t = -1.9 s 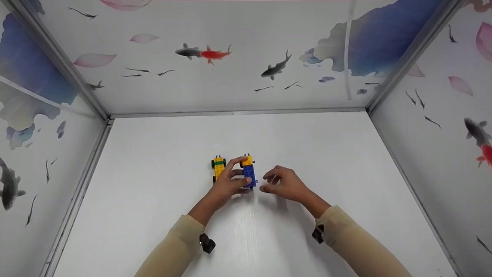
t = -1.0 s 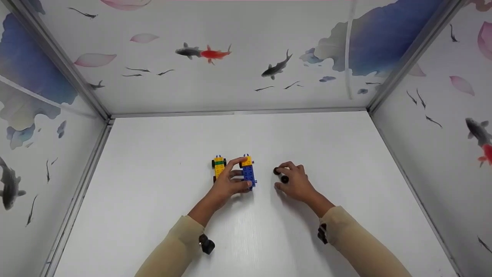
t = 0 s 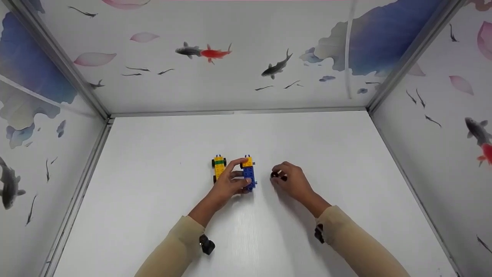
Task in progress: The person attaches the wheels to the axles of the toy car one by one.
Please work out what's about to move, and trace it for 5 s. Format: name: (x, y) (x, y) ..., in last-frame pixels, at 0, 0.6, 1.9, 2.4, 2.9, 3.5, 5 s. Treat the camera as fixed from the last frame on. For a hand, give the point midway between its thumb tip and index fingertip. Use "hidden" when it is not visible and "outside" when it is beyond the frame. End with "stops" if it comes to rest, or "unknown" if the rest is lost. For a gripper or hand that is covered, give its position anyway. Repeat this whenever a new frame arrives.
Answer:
black toy wheel: (274, 175) (264, 167) (258, 165) (259, 164) (259, 165) (260, 164) (255, 164)
right hand: (276, 176) (266, 169) (261, 166) (262, 165) (261, 166) (262, 167) (284, 180)

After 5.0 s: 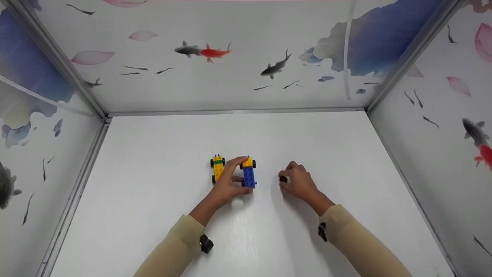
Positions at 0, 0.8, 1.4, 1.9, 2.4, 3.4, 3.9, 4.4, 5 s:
black toy wheel: (283, 179) (277, 179) (261, 178) (260, 179) (259, 179) (259, 179) (262, 181) stops
right hand: (282, 180) (278, 182) (263, 182) (262, 181) (261, 181) (261, 181) (263, 184) stops

